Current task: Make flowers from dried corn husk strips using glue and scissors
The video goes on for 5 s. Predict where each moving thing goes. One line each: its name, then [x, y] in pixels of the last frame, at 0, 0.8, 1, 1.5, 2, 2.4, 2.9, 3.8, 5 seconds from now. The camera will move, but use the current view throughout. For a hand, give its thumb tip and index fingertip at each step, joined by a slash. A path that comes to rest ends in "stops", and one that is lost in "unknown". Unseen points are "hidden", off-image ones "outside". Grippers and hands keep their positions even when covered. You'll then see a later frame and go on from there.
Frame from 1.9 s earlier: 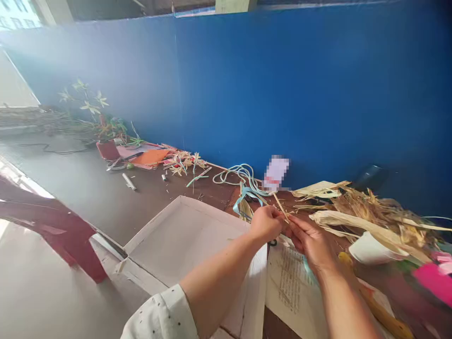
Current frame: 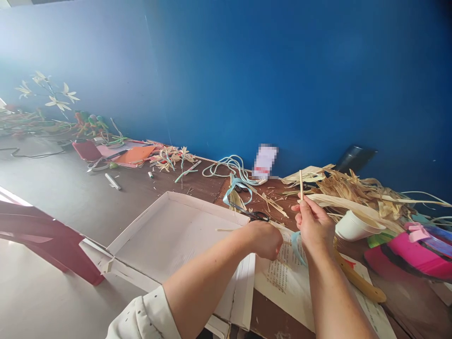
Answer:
thin wooden stick: [302, 193] [300, 194] [301, 192] [302, 194] [282, 201] [290, 205] [294, 201] [300, 195] hidden
short light blue ribbon: [295, 242] [295, 242] [295, 242] [292, 238] [286, 244] [276, 232] [280, 232] [282, 260] [282, 260]
narrow corn husk strip: hidden hidden hidden hidden hidden [272, 223] [272, 223] [279, 226] [280, 209]
left hand: [274, 256]/[276, 255] [280, 237]/[279, 239] [279, 230]/[279, 234] [282, 238]/[285, 240] [275, 255]/[275, 255] [262, 228]/[264, 228] [265, 224]/[267, 225] [275, 228]/[274, 227] [278, 213]/[274, 207]
right hand: [300, 199]/[299, 193] [300, 199]/[297, 192] [300, 199]/[298, 193] [299, 198]/[296, 196] [280, 206]/[278, 208] [287, 211]/[284, 218] [292, 206]/[289, 208] [295, 201]/[292, 199] unknown

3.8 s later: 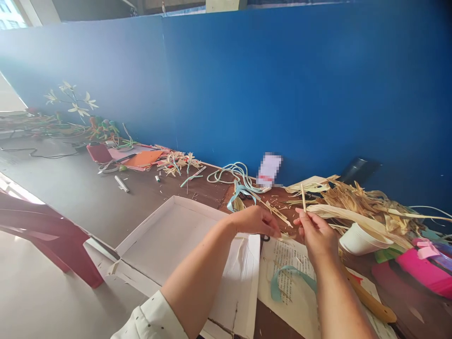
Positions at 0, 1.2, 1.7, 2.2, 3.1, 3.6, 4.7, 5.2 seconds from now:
thin wooden stick: [304, 205] hidden [313, 211] [300, 212] [283, 209] [291, 205] [274, 208] [310, 205]
narrow corn husk strip: [284, 235] [285, 218] [285, 219] [280, 216] [274, 211] [277, 212] [273, 216] [281, 213]
left hand: [279, 237]/[279, 237] [283, 222]/[278, 216] [283, 217]/[281, 216] [274, 208]/[274, 211] [272, 210]/[271, 213] [273, 210]/[271, 214] [273, 211]/[272, 216] [275, 214]/[275, 218]

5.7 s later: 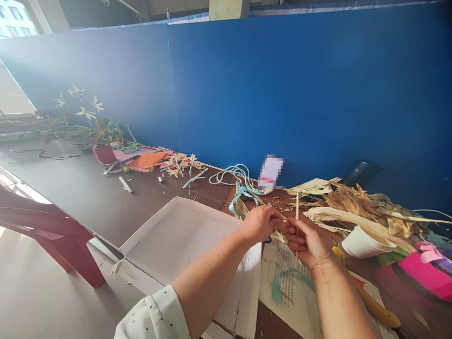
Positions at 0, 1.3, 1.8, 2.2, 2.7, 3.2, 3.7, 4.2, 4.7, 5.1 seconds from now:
thin wooden stick: [297, 219] [304, 212] [287, 211] [278, 214] [282, 212] [282, 212] [282, 212] [291, 213] stops
left hand: [278, 220]/[283, 221] [288, 223]/[285, 223] [282, 211]/[278, 216] [280, 213]/[276, 217] [282, 218]/[279, 220] [280, 213]/[277, 218] [284, 218]/[279, 221] [278, 215]/[279, 216] [284, 217]/[281, 217] [282, 217]/[279, 219]
right hand: [290, 216]/[287, 225] [286, 216]/[287, 216] [288, 215]/[282, 209] [284, 214]/[279, 222] [284, 212]/[286, 230] unknown

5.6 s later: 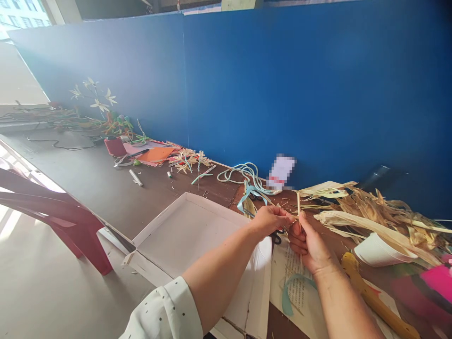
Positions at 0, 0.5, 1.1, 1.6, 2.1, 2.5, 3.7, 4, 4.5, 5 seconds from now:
thin wooden stick: [299, 222] [301, 226] [309, 229] [307, 222] [308, 215] [308, 221] hidden hidden hidden hidden
black-handled scissors: [275, 236] [275, 236] [275, 236] [275, 236] [275, 236] [275, 236] [279, 216] [289, 213] [291, 217] [302, 216]
narrow corn husk strip: [295, 218] [296, 217] [295, 219] [290, 217] [292, 214] [288, 214] [277, 201] [279, 206] [281, 206] [285, 212]
left hand: [297, 220]/[291, 221] [296, 220]/[290, 220] [300, 222]/[292, 222] [296, 212]/[290, 216] [296, 213]/[289, 216] [293, 215]/[287, 216] [279, 199]/[278, 201] [282, 198]/[280, 202] [283, 199]/[281, 202] [290, 210]/[286, 204]
right hand: [299, 212]/[299, 232] [302, 212]/[299, 232] [299, 216]/[301, 220] [290, 221]/[293, 220] [300, 216]/[295, 215] [302, 227]/[300, 219] [280, 222]/[280, 214] [291, 221]/[288, 210] [291, 221]/[283, 219] [293, 220]/[292, 209]

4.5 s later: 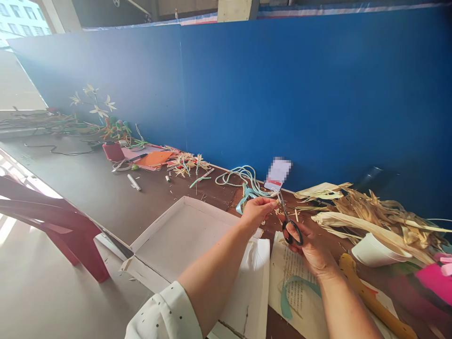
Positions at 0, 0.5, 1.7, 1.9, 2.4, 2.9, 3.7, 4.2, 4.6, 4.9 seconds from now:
black-handled scissors: [287, 219] [298, 217] [302, 219] [292, 222] [290, 227] [289, 227] [289, 228] [288, 228] [301, 221] [316, 228]
narrow corn husk strip: [278, 208] [281, 215] [284, 216] [278, 215] [274, 205] [274, 205] [273, 204] [273, 205] [275, 208] [276, 209]
left hand: [280, 202]/[278, 205] [287, 212]/[283, 206] [287, 210]/[282, 215] [280, 202]/[277, 207] [276, 199]/[271, 205] stops
right hand: [288, 223]/[281, 221] [290, 222]/[288, 211] [293, 219]/[291, 214] [289, 223]/[283, 223] [289, 229]/[282, 231] [287, 231]/[289, 242] [286, 232]/[280, 230] [285, 232]/[278, 228] [295, 228]/[302, 219] [305, 234]/[309, 230]

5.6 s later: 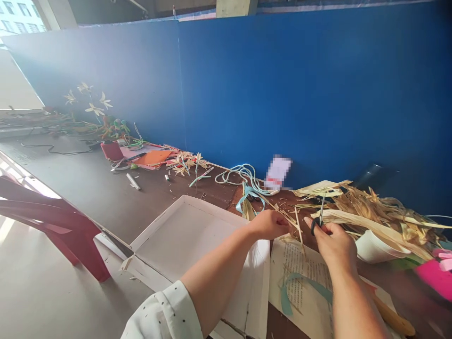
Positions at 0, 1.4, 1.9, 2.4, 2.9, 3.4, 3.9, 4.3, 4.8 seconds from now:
thin wooden stick: [299, 229] [299, 229] [299, 229] [299, 229] [299, 229] [299, 229] [299, 226] [313, 210] [292, 209]
black-handled scissors: [320, 218] [322, 215] [317, 216] [318, 218] [308, 228] [306, 226] [305, 225] [305, 225] hidden
short light blue ribbon: [295, 275] [295, 275] [295, 275] [295, 275] [304, 258] [324, 307] stops
narrow corn husk strip: hidden hidden hidden hidden hidden [287, 235] [290, 212] [289, 210] [290, 214]
left hand: [292, 230]/[289, 232] [287, 226]/[287, 229] [287, 253]/[289, 255] [285, 262]/[287, 262] [290, 252]/[297, 251] [286, 245]/[295, 243] [284, 216]/[284, 216] [287, 214]/[285, 215] [290, 214]/[285, 217]
right hand: [310, 221]/[318, 235] [312, 220]/[317, 229] [309, 220]/[314, 229] [310, 224]/[315, 230] [312, 238]/[311, 238] [306, 230]/[306, 236] [298, 237]/[303, 238] [308, 219]/[307, 220] [296, 218]/[291, 214]

